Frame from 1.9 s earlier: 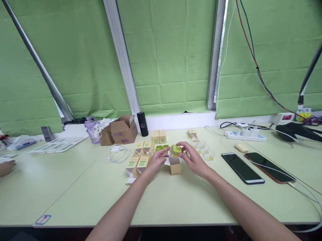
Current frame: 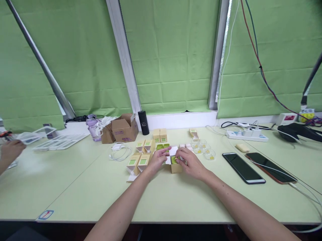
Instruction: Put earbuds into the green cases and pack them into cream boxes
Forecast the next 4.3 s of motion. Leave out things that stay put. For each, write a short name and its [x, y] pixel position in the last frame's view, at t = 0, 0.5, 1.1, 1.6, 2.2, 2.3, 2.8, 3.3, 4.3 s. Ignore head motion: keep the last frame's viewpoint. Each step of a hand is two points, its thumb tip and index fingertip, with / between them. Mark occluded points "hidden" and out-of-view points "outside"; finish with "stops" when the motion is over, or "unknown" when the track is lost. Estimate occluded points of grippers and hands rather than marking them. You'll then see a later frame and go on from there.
left hand: [167, 161]/[173, 148] [167, 161]/[173, 148] [167, 159]/[172, 147] [169, 156]/[172, 148] [175, 156]/[172, 148] stops
right hand: [178, 160]/[176, 161] [177, 160]/[176, 162] [179, 157]/[176, 160] [187, 151]/[182, 147] [183, 154]/[182, 148] [183, 155]/[182, 148] [185, 158]/[182, 148] [179, 155]/[180, 149] [177, 157]/[179, 150]

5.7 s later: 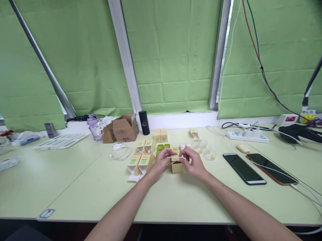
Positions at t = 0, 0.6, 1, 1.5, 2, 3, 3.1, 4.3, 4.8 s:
left hand: [174, 159]/[173, 154] [176, 157]/[175, 153] [177, 159]/[175, 154] [176, 161]/[176, 155] [177, 162]/[176, 154] [174, 155]/[174, 151] [172, 154]/[173, 151] [166, 154]/[169, 153] [164, 154]/[167, 152]
right hand: [180, 159]/[180, 158] [182, 162]/[181, 162] [182, 163]/[182, 163] [183, 164]/[183, 165] [184, 165]/[183, 166] [182, 163]/[179, 157] [182, 165]/[178, 157] [188, 165]/[184, 161] [181, 164]/[177, 152]

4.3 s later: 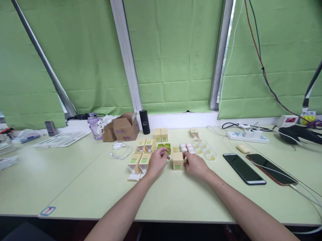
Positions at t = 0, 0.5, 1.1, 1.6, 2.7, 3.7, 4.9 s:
small cream box: [178, 161] [177, 161] [173, 139] [171, 138] [170, 134] stops
left hand: [167, 154]/[169, 153] [165, 153]/[168, 151] [166, 154]/[169, 152] [166, 154]/[171, 154] [168, 156]/[173, 155] [163, 153]/[168, 153] [157, 161]/[161, 161]
right hand: [188, 164]/[184, 161] [182, 164]/[178, 151] [177, 139]/[175, 134] [176, 142]/[173, 140] [173, 142]/[172, 138] [182, 163]/[180, 162] [182, 163]/[179, 162]

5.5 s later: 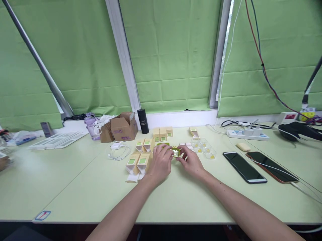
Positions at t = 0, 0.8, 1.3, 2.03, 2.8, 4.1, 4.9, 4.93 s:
green earbud case: [175, 152] [176, 152] [175, 151] [175, 149] [176, 150] [169, 147] [171, 150] [171, 150]
left hand: [170, 156]/[174, 155] [172, 156]/[174, 147] [170, 153]/[173, 147] [171, 151]/[173, 154] [170, 152]/[171, 158] [169, 152]/[167, 143] stops
right hand: [178, 158]/[177, 149] [179, 157]/[177, 147] [179, 154]/[179, 145] [179, 156]/[177, 146] [178, 154]/[178, 146] [180, 158]/[174, 156] [177, 161]/[174, 160] [177, 161]/[174, 160]

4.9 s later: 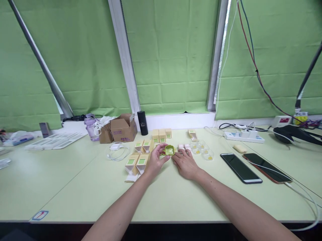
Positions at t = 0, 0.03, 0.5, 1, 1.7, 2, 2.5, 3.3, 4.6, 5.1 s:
green earbud case: [170, 151] [170, 151] [171, 151] [170, 151] [172, 153] [172, 153] [173, 154] [174, 156] [174, 154] [175, 151]
left hand: [171, 155]/[167, 146] [171, 155]/[168, 146] [172, 157]/[169, 147] [172, 156]/[169, 147] [174, 158]/[171, 149] [174, 158]/[171, 149] [175, 159]/[173, 150] [177, 162]/[175, 151] [175, 158]/[174, 149] [172, 154]/[171, 147]
right hand: [176, 161]/[172, 161] [176, 161]/[172, 161] [178, 161]/[172, 160] [182, 149]/[177, 149] [181, 146]/[180, 151] [182, 146]/[181, 150] [178, 153]/[176, 151] [178, 155]/[176, 157] [180, 158]/[175, 150] [180, 157]/[175, 146]

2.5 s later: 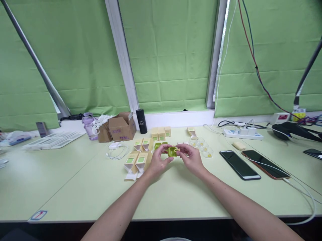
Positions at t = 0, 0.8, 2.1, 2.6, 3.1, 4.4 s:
left hand: [174, 157]/[172, 148] [176, 160]/[175, 149] [174, 156]/[173, 147] [172, 152]/[170, 145] [172, 152]/[172, 154] [173, 152]/[171, 154]
right hand: [177, 151]/[176, 149] [177, 153]/[175, 155] [179, 156]/[174, 148] [179, 155]/[174, 144] [179, 156]/[174, 147] [178, 156]/[174, 147]

